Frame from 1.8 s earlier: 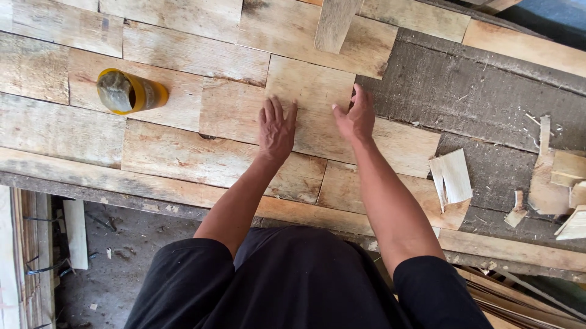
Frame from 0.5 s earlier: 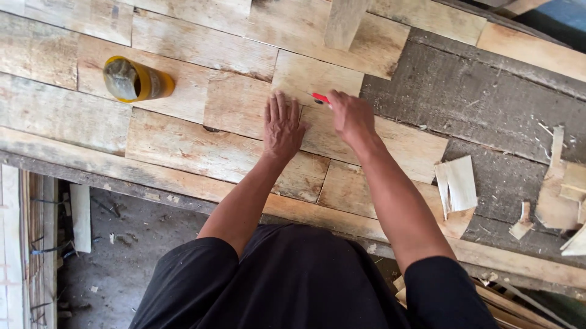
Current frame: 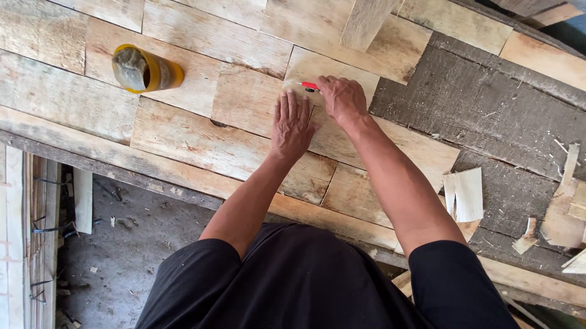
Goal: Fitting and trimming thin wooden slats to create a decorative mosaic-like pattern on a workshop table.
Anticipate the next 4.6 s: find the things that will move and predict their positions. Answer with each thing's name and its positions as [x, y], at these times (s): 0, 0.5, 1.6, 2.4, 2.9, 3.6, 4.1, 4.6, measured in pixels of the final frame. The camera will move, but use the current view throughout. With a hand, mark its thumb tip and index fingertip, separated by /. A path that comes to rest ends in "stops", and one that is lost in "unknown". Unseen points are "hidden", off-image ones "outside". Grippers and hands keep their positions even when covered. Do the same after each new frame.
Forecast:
pale rectangular wooden slat: [330, 76] [331, 74] [330, 75] [350, 80] [377, 120] [381, 145] [380, 166] [375, 187]
red utility knife: [316, 87] [314, 86] [309, 86] [342, 100] [392, 110] [406, 142] [482, 174] [462, 161]
left hand: [316, 126]/[304, 96] [318, 125]/[304, 96] [316, 125]/[303, 96] [332, 109]/[335, 104] [363, 107]/[368, 101] [379, 125]/[381, 113] [385, 144]/[394, 128] [408, 181]/[429, 168]
right hand: [325, 92]/[327, 87] [331, 92]/[329, 91] [324, 91]/[324, 95] [350, 118]/[353, 105] [386, 128]/[403, 97] [400, 162]/[419, 132] [454, 185]/[459, 174] [444, 182]/[438, 173]

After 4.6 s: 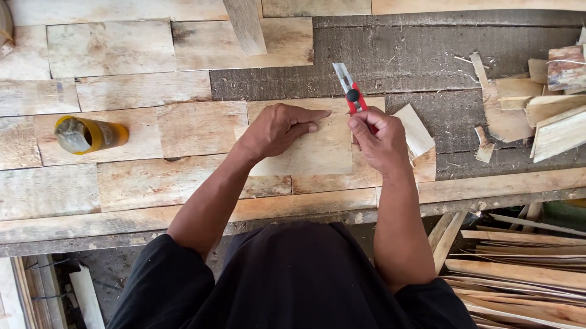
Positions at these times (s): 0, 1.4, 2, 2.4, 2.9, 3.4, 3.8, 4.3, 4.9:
pale rectangular wooden slat: [302, 149] [312, 110] [314, 110] [314, 110] [312, 104] stops
red utility knife: [354, 99] [312, 105] [308, 98] [306, 96] [307, 98] [307, 99] [307, 102] [308, 108] [312, 120]
left hand: [318, 130]/[328, 113] [292, 105]/[283, 91] [306, 156]/[301, 119] [308, 155]/[300, 117] [305, 153]/[299, 113] stops
right hand: [350, 120]/[347, 118] [316, 120]/[319, 95] [306, 119]/[313, 90] [306, 118]/[309, 90] [309, 118]/[311, 91] [310, 122]/[313, 94] [310, 126]/[312, 98] [311, 134]/[315, 103] [314, 147]/[318, 118]

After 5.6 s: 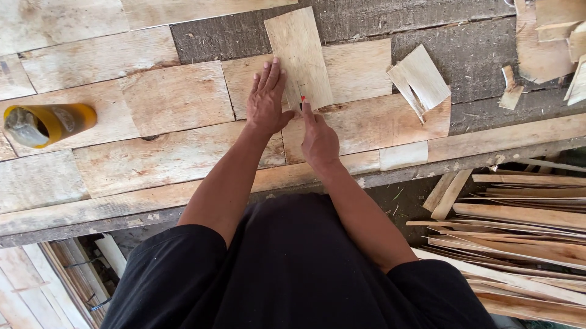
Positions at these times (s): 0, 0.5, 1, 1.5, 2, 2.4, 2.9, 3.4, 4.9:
red utility knife: [303, 102] [305, 112] [307, 122] [307, 130] [307, 132] [308, 140] [341, 121] [371, 113] [390, 85]
left hand: [295, 115]/[282, 70] [295, 116]/[281, 69] [293, 115]/[281, 69] [294, 115]/[280, 69] [292, 115]/[279, 67] [290, 116]/[279, 69] [283, 105]/[279, 71] [298, 126]/[287, 93] [290, 137]/[282, 112]
right hand: [310, 133]/[308, 100] [312, 143]/[310, 108] [312, 156]/[313, 120] [312, 160]/[313, 125] [313, 163]/[313, 131] [317, 169]/[315, 134] [337, 141]/[347, 114] [361, 121]/[381, 104] [295, 102]/[334, 65]

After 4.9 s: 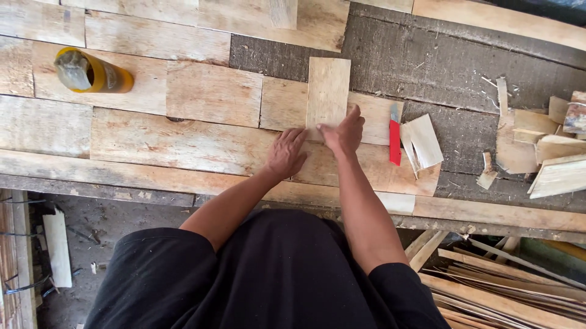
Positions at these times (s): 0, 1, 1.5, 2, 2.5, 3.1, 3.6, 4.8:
pale rectangular wooden slat: [327, 99] [327, 106] [332, 116] [333, 119] [285, 116] [289, 64] stops
narrow wooden strip: hidden hidden [282, 85] [213, 121] [215, 136] stops
left hand: [306, 155]/[305, 131] [307, 119]/[302, 114] [282, 112]/[278, 108] [213, 132]/[200, 124] [253, 108]/[245, 102] [246, 71]/[246, 64] [250, 68]/[249, 66] [248, 72]/[247, 69]
right hand: [319, 126]/[360, 106] [321, 132]/[322, 118] [326, 139]/[324, 124] [336, 142]/[338, 124] [311, 133]/[317, 113] [320, 74]/[325, 68] [323, 75]/[328, 70] [328, 77]/[328, 74]

